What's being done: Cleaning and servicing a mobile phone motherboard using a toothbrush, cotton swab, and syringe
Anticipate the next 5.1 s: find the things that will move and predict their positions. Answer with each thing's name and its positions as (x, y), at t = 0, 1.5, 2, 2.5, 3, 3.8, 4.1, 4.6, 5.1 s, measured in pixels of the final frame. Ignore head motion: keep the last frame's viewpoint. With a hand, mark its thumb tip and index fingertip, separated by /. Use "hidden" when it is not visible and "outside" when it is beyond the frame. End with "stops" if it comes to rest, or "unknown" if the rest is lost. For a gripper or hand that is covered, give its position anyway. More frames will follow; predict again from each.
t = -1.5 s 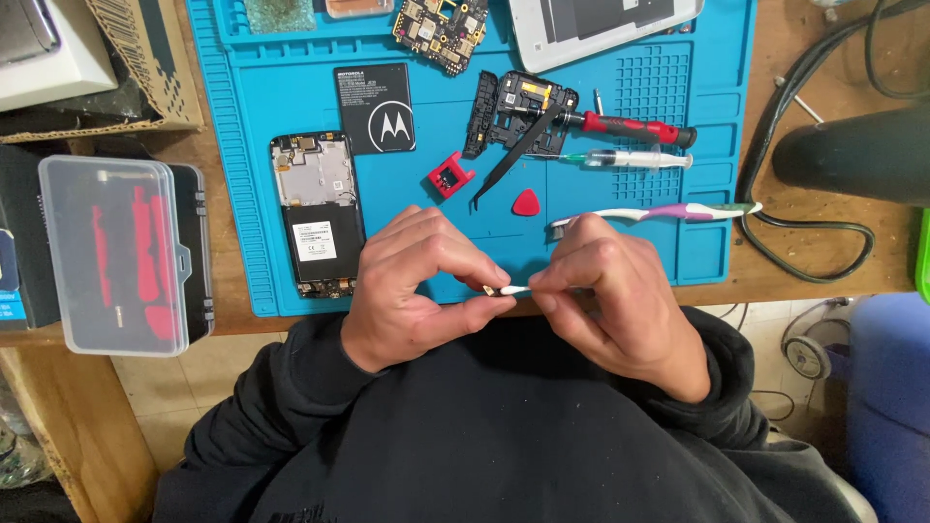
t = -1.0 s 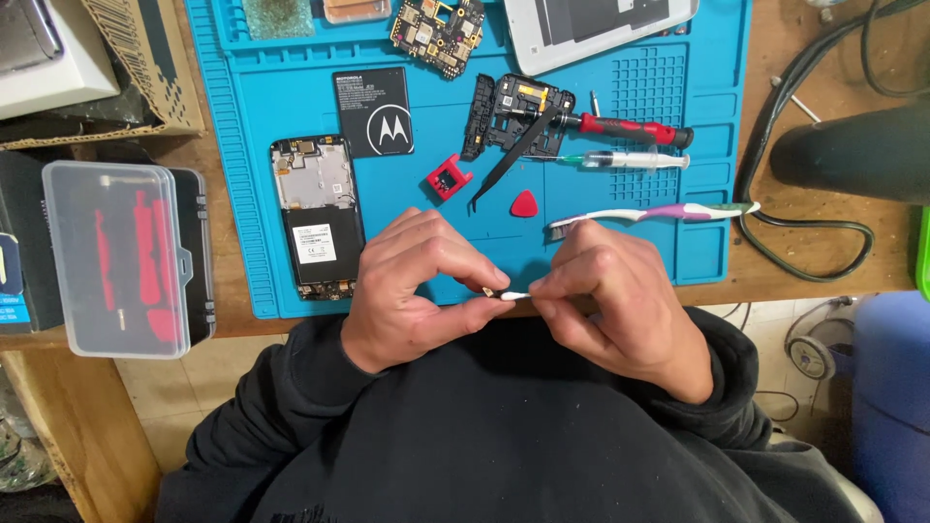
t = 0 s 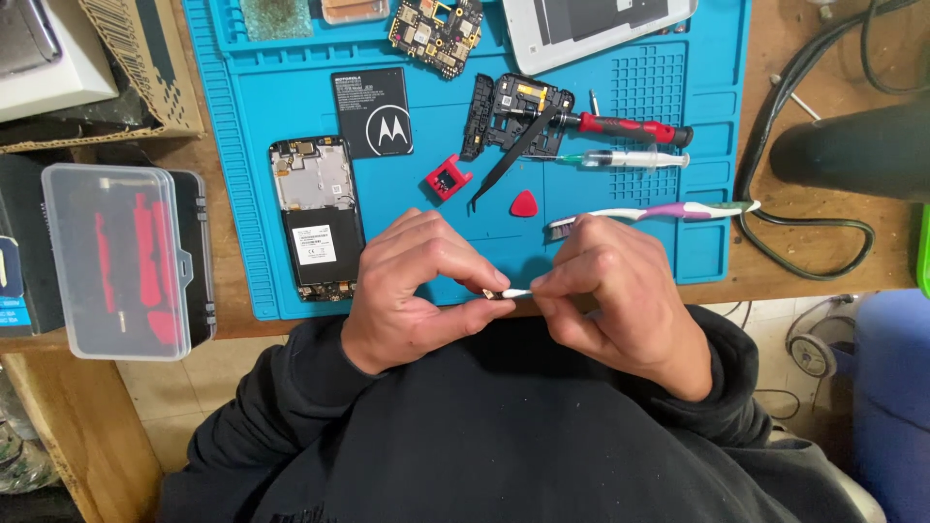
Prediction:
small gold phone component: (490, 293) (494, 302) (495, 297) (491, 298) (517, 305) (511, 305) stops
white cotton swab: (530, 292) (526, 239) stops
left hand: (519, 304)/(505, 281) (513, 305)/(505, 284) (518, 309)/(502, 292) (520, 308)/(495, 294) (514, 327)/(497, 284) (502, 309)/(500, 288) stops
right hand: (539, 290)/(541, 289) (518, 300)/(521, 294) (520, 310)/(505, 293) (498, 308)/(499, 292) (520, 315)/(533, 291) (509, 318)/(527, 294) (512, 307)/(526, 288) (497, 310)/(520, 290) (497, 309)/(519, 289)

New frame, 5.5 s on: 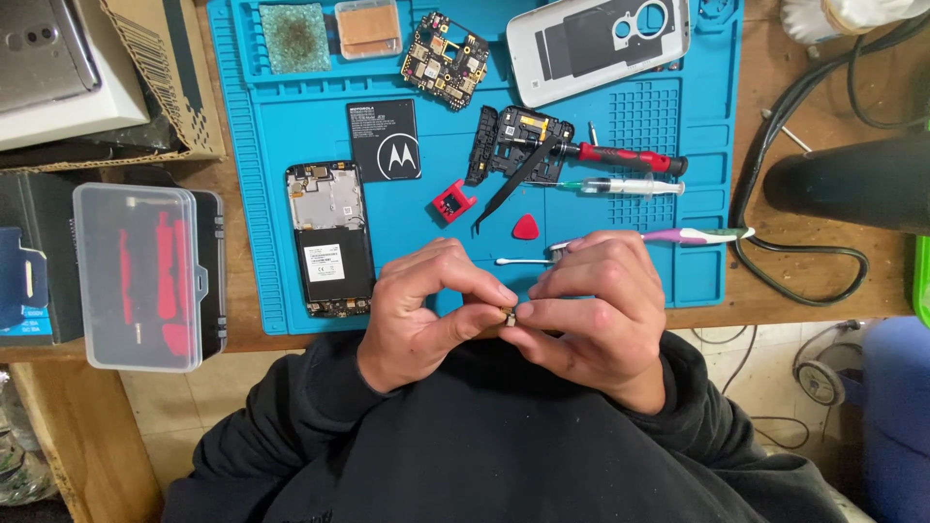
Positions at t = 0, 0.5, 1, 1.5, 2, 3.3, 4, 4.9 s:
small gold phone component: (510, 317) (505, 324) (496, 320) (487, 313) (476, 296) (466, 298) (466, 289) (469, 291)
clear syringe with green needle hub: (623, 186) (623, 186) (630, 188) (636, 199) (670, 269) (591, 288) (559, 281) (532, 272)
purple and white toothbrush: (654, 235) (654, 235) (654, 235) (654, 235) (654, 235) (654, 235) (654, 235) (609, 296)
left hand: (500, 316)/(506, 300) (499, 317)/(500, 306) (487, 316)/(488, 301) (479, 310)/(483, 294) (465, 297)/(472, 277) (452, 298)/(457, 284) (454, 287)/(459, 275) (456, 291)/(462, 275)
right hand: (504, 333)/(524, 310) (559, 352)/(559, 296) (633, 193)/(644, 176) (630, 210)/(648, 189) (685, 282)/(713, 258) (641, 291)/(658, 277) (577, 287)/(589, 272) (612, 295)/(627, 287)

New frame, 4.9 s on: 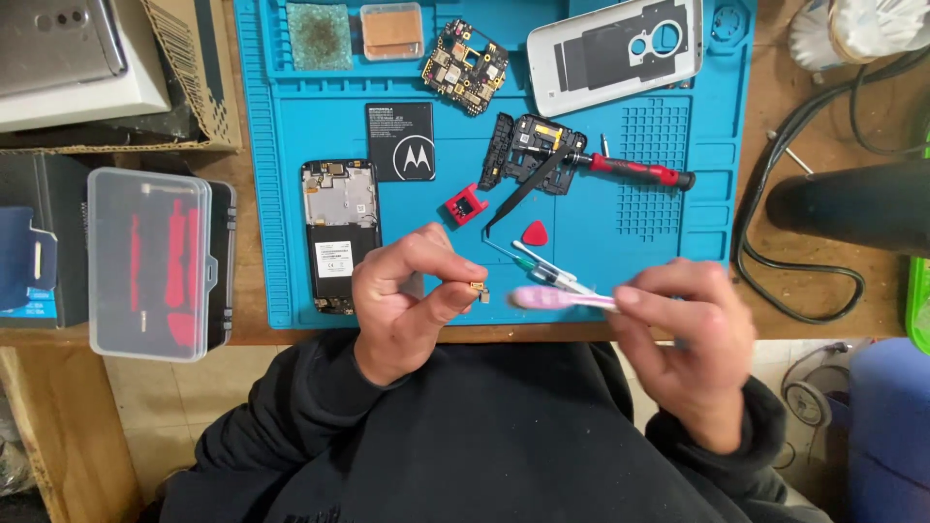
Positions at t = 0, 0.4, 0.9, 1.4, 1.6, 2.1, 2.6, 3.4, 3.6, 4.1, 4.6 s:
white cotton swab: (543, 260) (543, 260) (543, 260) (543, 260) (543, 260) (543, 260) (543, 260) (543, 260) (543, 260) (530, 261) (552, 292)
purple and white toothbrush: (618, 302) (583, 293) (584, 291) (576, 288) (593, 289) (587, 289) (583, 283) (664, 245) (644, 232) stops
left hand: (470, 290)/(474, 276) (462, 280)/(471, 269) (467, 278)/(470, 270) (468, 276)/(472, 270) (463, 276)/(470, 268) (471, 278)/(475, 269) (466, 275)/(471, 268) (466, 271)/(466, 264) (470, 276)/(470, 270) (467, 289)/(470, 278) (469, 295)/(473, 283)
right hand: (618, 303)/(634, 295) (584, 297)/(598, 291) (582, 291)/(596, 290) (578, 290)/(592, 287) (591, 290)/(603, 289) (585, 286)/(598, 286) (580, 284)/(594, 284) (663, 248)/(661, 243) (603, 256)/(623, 251) (536, 265)/(562, 256) (554, 283)/(572, 288)

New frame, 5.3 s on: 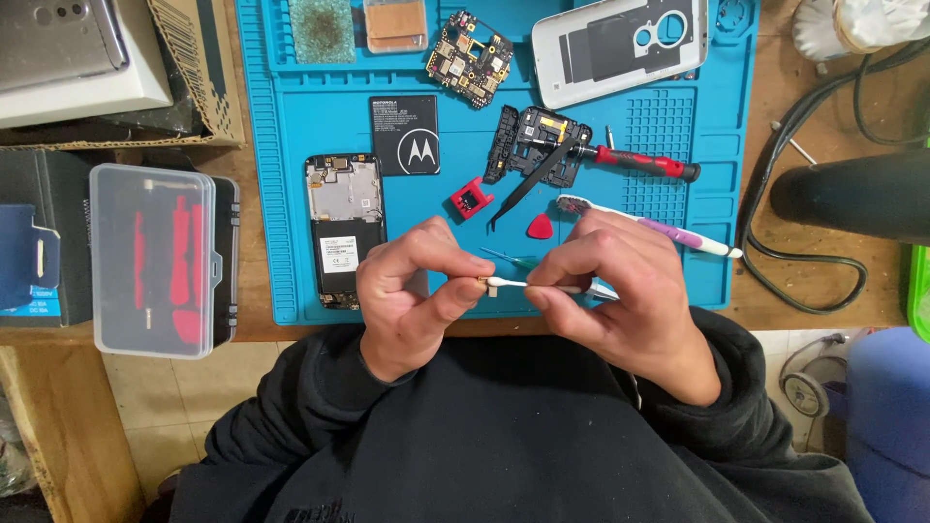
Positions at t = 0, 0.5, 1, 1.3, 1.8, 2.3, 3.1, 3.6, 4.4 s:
white cotton swab: (529, 283) (523, 278) (527, 278) (530, 277) (527, 283) (557, 273) (566, 252) stops
black curved tweezers: (532, 179) (532, 179) (532, 179) (532, 179) (532, 179) (532, 179) (533, 187) (582, 216) (571, 286)
left hand: (480, 286)/(482, 272) (479, 284)/(481, 272) (477, 281)/(479, 269) (479, 280)/(481, 268) (487, 286)/(487, 272) (466, 273)/(470, 264) (470, 283)/(473, 273) (471, 290)/(471, 279) (476, 290)/(475, 277)
right hand: (528, 287)/(541, 282) (528, 282)/(532, 273) (538, 280)/(539, 273) (540, 278)/(539, 270) (534, 285)/(537, 275) (561, 274)/(565, 268) (530, 186)/(527, 174) (559, 223)/(561, 204) (572, 301)/(557, 261)

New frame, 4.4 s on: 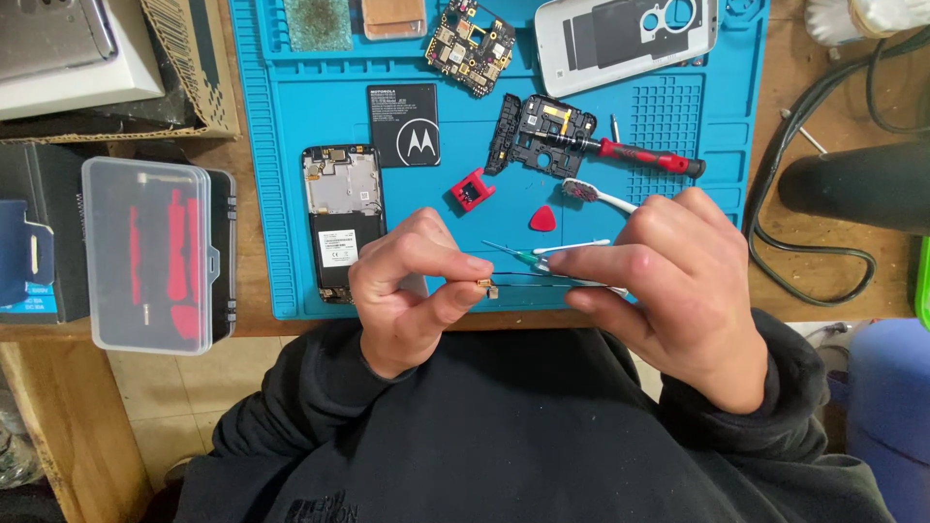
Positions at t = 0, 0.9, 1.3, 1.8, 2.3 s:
small gold phone component: (490, 286) (487, 283) (489, 282) (520, 180) (472, 73)
black curved tweezers: (574, 282) (569, 279) (570, 276) (601, 183) (546, 64)
left hand: (476, 287)/(476, 274) (476, 283)/(475, 271) (478, 281)/(475, 271) (452, 263)/(459, 264) (425, 254)/(439, 253)
right hand: (575, 299)/(559, 258) (562, 293)/(555, 261) (566, 291)/(556, 260) (586, 195)/(596, 184) (533, 81)/(546, 82)

